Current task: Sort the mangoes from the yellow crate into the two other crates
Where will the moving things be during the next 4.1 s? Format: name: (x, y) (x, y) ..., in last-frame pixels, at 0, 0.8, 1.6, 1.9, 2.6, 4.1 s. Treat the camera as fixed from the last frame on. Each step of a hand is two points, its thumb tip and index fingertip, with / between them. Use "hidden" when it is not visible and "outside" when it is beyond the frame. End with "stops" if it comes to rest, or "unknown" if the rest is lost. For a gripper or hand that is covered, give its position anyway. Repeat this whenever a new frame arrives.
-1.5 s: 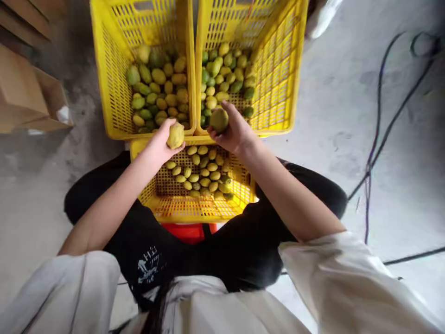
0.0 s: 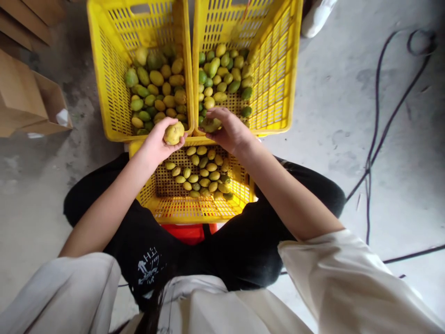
left hand: (177, 114)/(173, 118) (167, 108)/(178, 114) (184, 115)/(179, 119) (167, 118)/(170, 116) (174, 119)/(170, 122) (184, 120)/(175, 123)

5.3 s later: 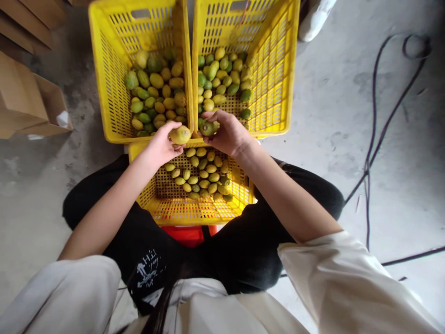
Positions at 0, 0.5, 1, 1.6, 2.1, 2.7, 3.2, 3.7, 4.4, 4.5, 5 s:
left hand: (183, 118)/(178, 124) (185, 117)/(181, 121) (181, 116)/(179, 118) (181, 117)/(178, 126) (172, 117)/(169, 121) (179, 122)/(170, 120) (172, 125)/(177, 125) (177, 122)/(171, 125) (185, 119)/(176, 126) (183, 122)/(176, 127) (173, 123)/(177, 127)

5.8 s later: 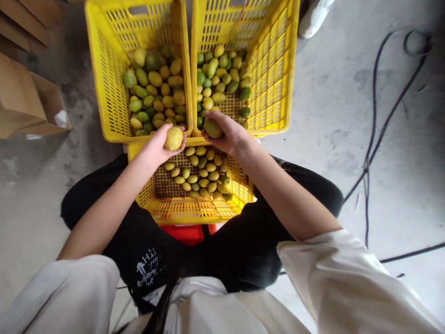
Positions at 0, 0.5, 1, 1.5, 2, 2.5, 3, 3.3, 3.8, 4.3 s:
left hand: (175, 120)/(180, 123) (181, 125)/(175, 122) (174, 119)/(177, 121) (180, 119)/(173, 123) (174, 114)/(175, 119) (169, 115)/(169, 119) (177, 119)/(175, 123) (181, 116)/(177, 121) (169, 115)/(178, 121) (178, 114)/(174, 118)
right hand: (200, 108)/(206, 113) (202, 113)/(205, 116) (208, 112)/(203, 116) (211, 107)/(206, 116) (209, 105)/(211, 111) (210, 108)/(209, 113) (205, 114)/(210, 110) (210, 103)/(208, 111) (207, 106)/(208, 113) (204, 105)/(209, 110)

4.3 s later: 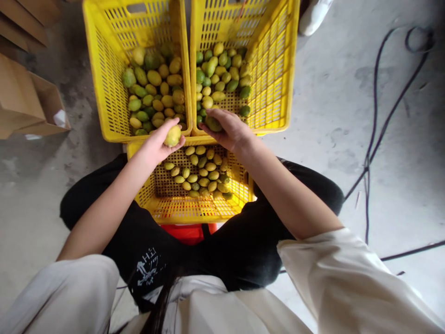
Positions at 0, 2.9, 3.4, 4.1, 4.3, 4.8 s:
yellow mango with brown spots: (173, 135) (175, 161) hidden hidden hidden hidden
dark green mango: (213, 123) (225, 178) hidden hidden hidden hidden
left hand: (177, 113)/(173, 117) (178, 165)/(176, 158) (177, 178)/(179, 170) (180, 197)/(178, 191) (179, 198)/(178, 192) unknown
right hand: (203, 104)/(208, 109) (209, 181)/(215, 175) (201, 172)/(202, 168) (190, 174)/(186, 173) (189, 175)/(186, 172) (198, 175)/(198, 171)

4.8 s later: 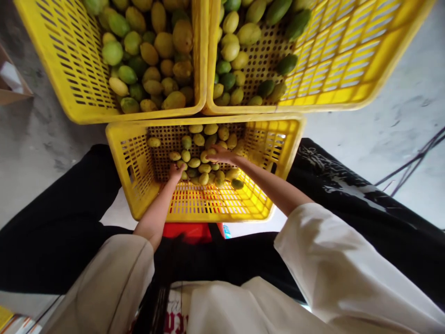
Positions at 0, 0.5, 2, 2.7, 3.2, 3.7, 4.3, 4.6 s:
yellow-green mango: hidden hidden (171, 103) (170, 108) (175, 112) (176, 114) (182, 119) (179, 117)
round olive-green mango: hidden hidden (228, 84) (231, 100) (229, 103) (225, 106) (222, 109) (225, 105)
right hand: (204, 160)/(204, 154) (218, 155)/(220, 152) (218, 43)/(207, 69) (210, 57)/(219, 70) (217, 63)/(224, 72) (211, 74)/(217, 74) (201, 62)/(207, 77) (206, 58)/(215, 78)

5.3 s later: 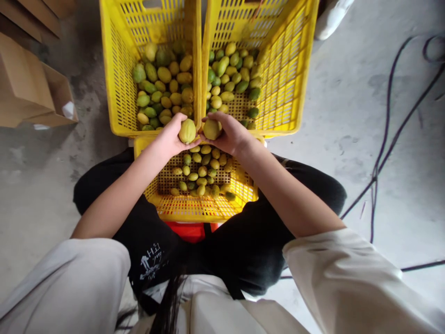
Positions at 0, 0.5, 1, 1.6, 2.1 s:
left hand: (193, 109)/(190, 113) (197, 110)/(191, 114) (199, 106)/(189, 118) (187, 109)/(186, 114) (180, 101)/(183, 112)
right hand: (205, 112)/(207, 114) (197, 110)/(204, 113) (206, 107)/(206, 114) (211, 104)/(209, 113) (210, 102)/(210, 112)

